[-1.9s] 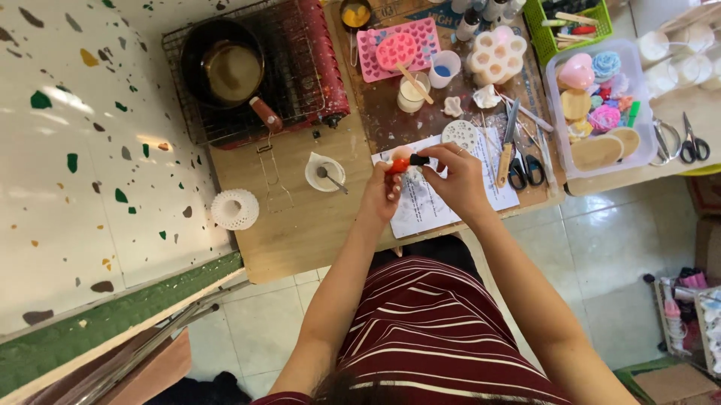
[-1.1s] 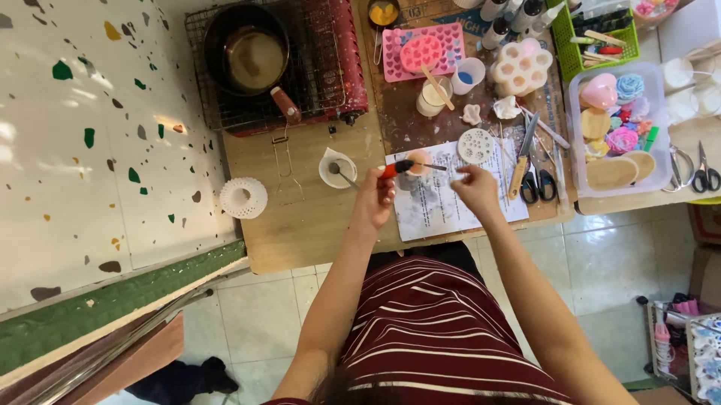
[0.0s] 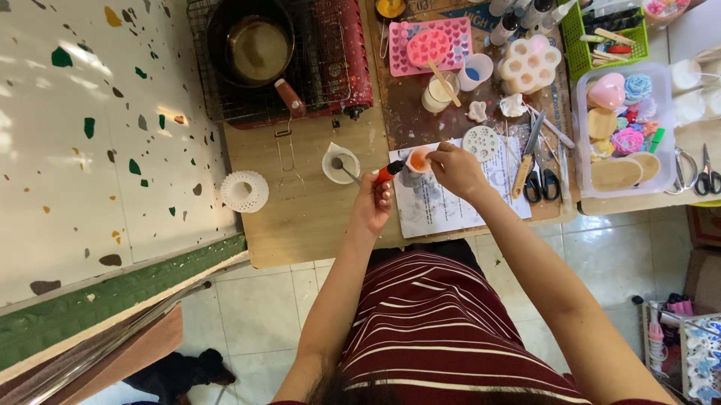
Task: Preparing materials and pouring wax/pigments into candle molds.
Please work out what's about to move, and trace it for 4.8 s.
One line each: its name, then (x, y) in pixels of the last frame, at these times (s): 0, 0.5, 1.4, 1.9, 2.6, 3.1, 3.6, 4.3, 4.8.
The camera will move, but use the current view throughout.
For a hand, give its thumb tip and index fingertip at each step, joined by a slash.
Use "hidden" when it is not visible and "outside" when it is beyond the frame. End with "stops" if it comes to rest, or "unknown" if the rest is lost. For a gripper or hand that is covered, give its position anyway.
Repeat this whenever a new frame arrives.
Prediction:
small orange dye bottle: (385, 174) (386, 175) (412, 183) (419, 189) (405, 153) (393, 152) (408, 170) (556, 113) (663, 11)
black dye bottle cap: (395, 166) (398, 168) (425, 183) (434, 189) (481, 190) (473, 188) (441, 167) (574, 113) (687, 12)
thin metal stirring tool: (426, 161) (427, 150) (436, 149) (436, 149) (436, 149) (436, 149) (436, 149) hidden hidden
left hand: (375, 173)/(388, 176) (378, 174)/(390, 178) (400, 181)/(407, 187) (409, 185)/(418, 191) (419, 151)/(412, 157) (405, 150)/(403, 156) (398, 164)/(406, 173) (531, 111)/(535, 121) (583, 116)/(572, 110)
right hand: (434, 161)/(427, 158) (432, 157)/(428, 152) (445, 169)/(435, 200) (437, 200)/(436, 179) (472, 192)/(477, 182) (467, 191)/(469, 180) (445, 176)/(442, 160) (591, 135)/(595, 104) (684, 9)/(682, 7)

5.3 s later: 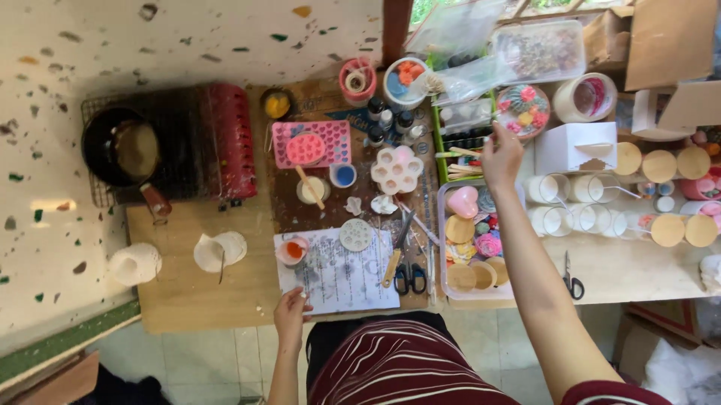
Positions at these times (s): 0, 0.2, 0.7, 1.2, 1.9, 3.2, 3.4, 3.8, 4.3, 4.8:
thin metal stirring tool: hidden hidden (292, 259) (266, 273) (269, 270) (271, 268) (272, 266) (274, 272) (289, 297) (292, 290)
left hand: (304, 296)/(304, 288) (306, 286)/(295, 276) (297, 277)/(274, 247) (290, 270)/(284, 245) (282, 274)/(279, 248) (279, 271)/(279, 247) (279, 271)/(279, 248) (279, 271)/(280, 247) (281, 275)/(276, 247) (277, 297)/(278, 283)
right hand: (492, 137)/(498, 123) (450, 186)/(453, 196) (299, 258)/(298, 251) (275, 266)/(277, 265) (277, 267)/(279, 265) (276, 267)/(280, 268) (277, 267)/(283, 267) (280, 274)/(283, 272) (298, 306)/(292, 296) (303, 283)/(311, 255)

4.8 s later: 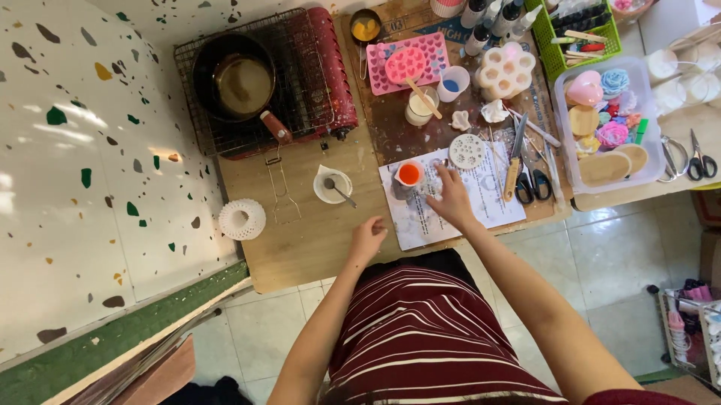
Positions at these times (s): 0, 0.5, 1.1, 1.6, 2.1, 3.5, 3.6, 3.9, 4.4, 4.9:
small plastic cup of orange wax: (409, 174) (409, 179) (489, 133) (489, 127) (487, 126) (486, 139) (475, 152) (412, 163) stops
left hand: (385, 229)/(382, 217) (365, 242)/(364, 234) (364, 242)/(362, 235) (363, 240)/(363, 236) (364, 240)/(363, 236) (365, 239)/(365, 235) (369, 238)/(368, 234) (375, 248)/(372, 240) (376, 250)/(371, 241) (373, 243)/(371, 240)
right hand: (428, 198)/(435, 164) (416, 186)/(417, 172) (496, 137)/(500, 125) (494, 131)/(497, 124) (493, 132)/(495, 123) (492, 145)/(500, 136) (483, 156)/(490, 149) (420, 171)/(423, 158) (487, 180)/(500, 172) (565, 198)/(584, 194)

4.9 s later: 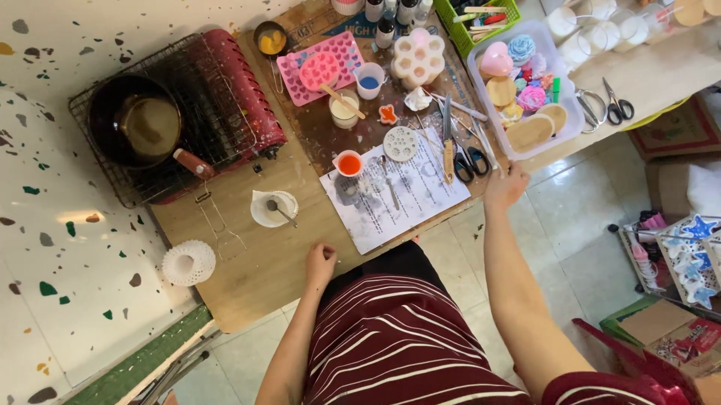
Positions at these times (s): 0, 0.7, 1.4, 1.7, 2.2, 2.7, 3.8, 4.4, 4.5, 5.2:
clear plastic pipette: (490, 149) (485, 141) (374, 162) (358, 163) (358, 163) (361, 164) (430, 134) stops
left hand: (334, 253)/(331, 250) (328, 250)/(324, 249) (342, 231)/(285, 240) stops
right hand: (502, 169)/(518, 161) (489, 161)/(494, 160) (394, 152)/(397, 156) (367, 159)/(373, 161) (363, 161)/(369, 161) (367, 163)/(371, 160) (448, 132)/(449, 132) stops

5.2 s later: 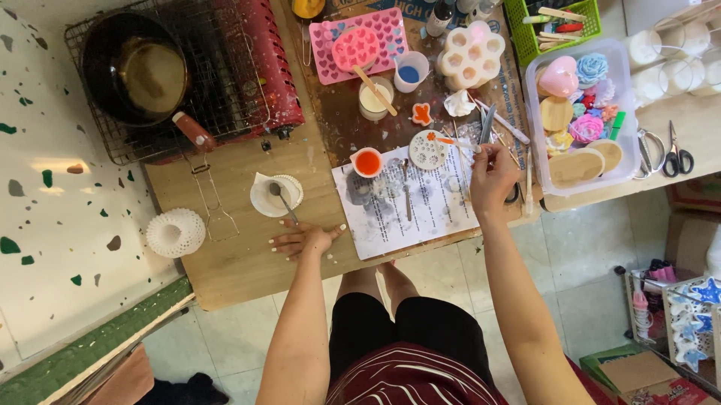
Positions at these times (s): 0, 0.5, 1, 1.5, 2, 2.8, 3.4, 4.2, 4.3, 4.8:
clear plastic pipette: (460, 144) (455, 146) (449, 148) (447, 144) (447, 145) (395, 164) (382, 168) (385, 168) (385, 168) (463, 172)
right hand: (480, 146)/(481, 149) (470, 148)/(472, 152) (464, 149)/(466, 153) (465, 145)/(466, 149) (463, 146)/(466, 151) (417, 167)/(422, 169) (390, 170)/(396, 171) (392, 173)/(398, 168) (394, 171)/(401, 167) (493, 175)/(490, 179)

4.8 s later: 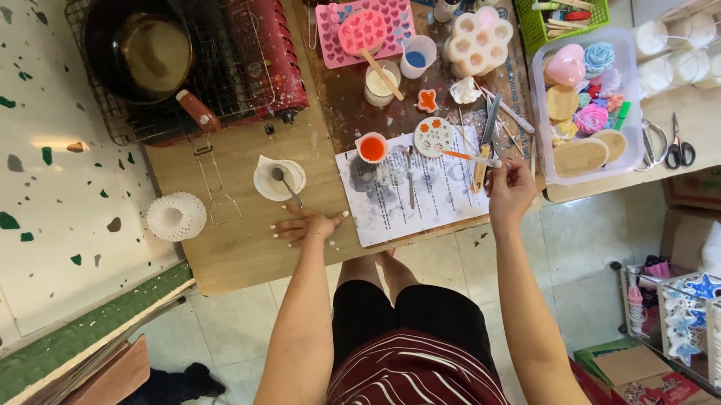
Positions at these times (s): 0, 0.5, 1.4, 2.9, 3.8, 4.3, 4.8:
clear plastic pipette: (470, 158) (470, 157) (468, 150) (469, 146) (390, 147) (388, 147) (431, 145)
right hand: (501, 160)/(497, 165) (496, 159)/(495, 162) (492, 151)/(492, 157) (496, 148)/(497, 156) (396, 147)/(403, 150) (395, 147)/(403, 148) (455, 149)/(457, 152)

